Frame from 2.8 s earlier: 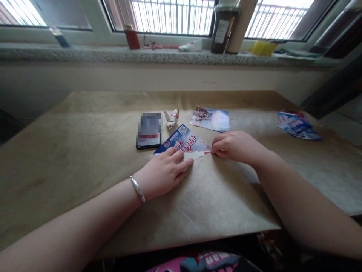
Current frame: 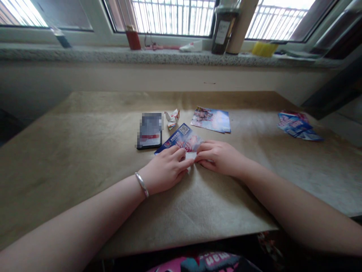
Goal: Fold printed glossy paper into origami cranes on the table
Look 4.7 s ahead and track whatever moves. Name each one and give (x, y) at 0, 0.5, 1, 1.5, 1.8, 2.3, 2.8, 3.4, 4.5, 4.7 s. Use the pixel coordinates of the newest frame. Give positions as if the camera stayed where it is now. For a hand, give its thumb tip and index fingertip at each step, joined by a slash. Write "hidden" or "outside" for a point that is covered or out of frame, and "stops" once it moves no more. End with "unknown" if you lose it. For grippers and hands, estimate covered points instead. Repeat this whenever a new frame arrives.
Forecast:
blue and orange printed origami paper: (184, 144) (184, 144) (184, 146) (185, 147) (185, 147) (185, 147) (186, 148) (186, 147) (198, 156) (198, 158)
left hand: (188, 169)/(193, 163) (188, 169)/(191, 165) (184, 169)/(184, 169) (180, 170)/(184, 172) (180, 170)/(185, 171) (180, 169)/(180, 172) (176, 172)/(176, 177) (178, 169)/(179, 170) (182, 170)/(189, 172) (181, 167)/(186, 168)
right hand: (201, 161)/(197, 164) (200, 161)/(195, 163) (200, 161)/(198, 164) (201, 162)/(199, 165) (202, 162)/(199, 164) (202, 162)/(198, 165) (203, 162)/(199, 165) (203, 162)/(199, 165) (205, 152)/(201, 145) (208, 148)/(203, 147)

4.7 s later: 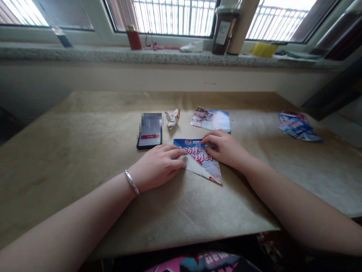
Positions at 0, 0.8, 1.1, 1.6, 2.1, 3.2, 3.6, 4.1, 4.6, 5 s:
blue and orange printed origami paper: (197, 157) (195, 151) (191, 150) (193, 149) (194, 150) (195, 150) (195, 150) (195, 149) stops
left hand: (180, 166)/(185, 167) (185, 172)/(192, 163) (184, 167)/(182, 163) (183, 169)/(191, 159) (182, 170)/(191, 159) (186, 170)/(198, 161) (185, 167)/(198, 159) (188, 169)/(197, 159) stops
right hand: (207, 148)/(202, 146) (210, 140)/(204, 140) (205, 148)/(203, 150) (210, 161)/(202, 155) (209, 159)/(208, 163) (203, 148)/(207, 151) (201, 148)/(204, 149) (201, 147)/(205, 149) (201, 147)/(204, 147) (199, 156)/(197, 153)

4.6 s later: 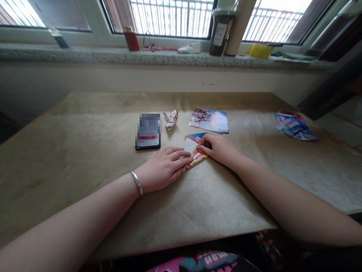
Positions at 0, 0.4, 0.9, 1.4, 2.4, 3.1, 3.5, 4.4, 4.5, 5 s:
blue and orange printed origami paper: (193, 150) (191, 149) (192, 153) (193, 153) (195, 153) (196, 153) (197, 153) (210, 148) stops
left hand: (186, 169)/(195, 161) (186, 171)/(196, 160) (181, 164)/(185, 164) (181, 164)/(187, 164) (183, 166)/(188, 161) (183, 166)/(188, 160) (183, 166)/(188, 161) (182, 165)/(185, 161) (181, 165)/(183, 162) (179, 165)/(179, 163)
right hand: (200, 147)/(202, 147) (197, 157)/(195, 154) (196, 160)/(199, 159) (194, 157)/(198, 158) (195, 157)/(201, 157) (196, 155)/(202, 155) (197, 154)/(203, 155) (191, 161)/(190, 161) stops

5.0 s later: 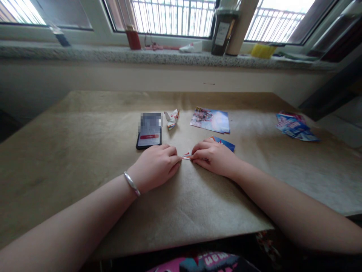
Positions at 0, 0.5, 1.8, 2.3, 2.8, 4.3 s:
blue and orange printed origami paper: (212, 147) (199, 142) stops
left hand: (181, 164)/(181, 162) (182, 164)/(183, 163) (184, 176)/(191, 163) (185, 175)/(191, 162) (185, 173)/(192, 161) (188, 172)/(193, 162)
right hand: (194, 160)/(193, 162) (193, 159)/(188, 159) (197, 156)/(192, 159) (198, 156)/(192, 159) (199, 158)/(193, 159) (204, 155)/(200, 157)

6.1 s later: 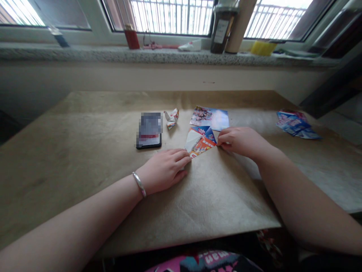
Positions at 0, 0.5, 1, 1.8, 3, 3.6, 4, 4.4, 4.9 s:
blue and orange printed origami paper: (199, 143) (196, 142) (195, 141) (194, 142) (193, 143) (194, 141) (194, 141) (193, 141) (190, 141)
left hand: (187, 172)/(192, 162) (185, 163)/(188, 160) (187, 162)/(191, 157) (182, 161)/(182, 160) (172, 163)/(171, 166) (179, 166)/(185, 162) stops
right hand: (225, 143)/(220, 147) (206, 154)/(200, 154) (197, 156)/(195, 158) (197, 156)/(196, 158) (198, 156)/(195, 158) (196, 158)/(190, 158) (193, 159)/(186, 159) (197, 157)/(190, 158) (197, 158)/(190, 159)

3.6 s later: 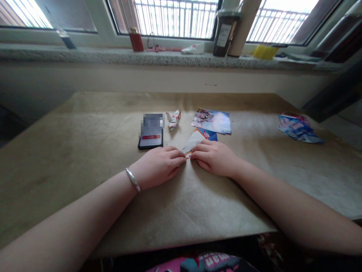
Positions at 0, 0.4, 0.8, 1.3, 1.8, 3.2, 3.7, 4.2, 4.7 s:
blue and orange printed origami paper: (196, 143) (196, 143) (195, 143) (192, 142) (193, 143) (195, 145) (192, 150) stops
left hand: (180, 167)/(186, 163) (181, 167)/(187, 162) (181, 167)/(188, 163) (181, 168)/(187, 161) (182, 167)/(188, 162) (181, 167)/(188, 162) (185, 170)/(195, 164) (186, 171)/(191, 161) (185, 172)/(192, 160)
right hand: (197, 160)/(191, 159) (195, 160)/(187, 160) (198, 159)/(192, 159) (199, 160)/(191, 160) (202, 157)/(194, 158) (215, 150)/(216, 153) (200, 153)/(200, 144) (199, 152)/(198, 141) (206, 143)/(204, 145)

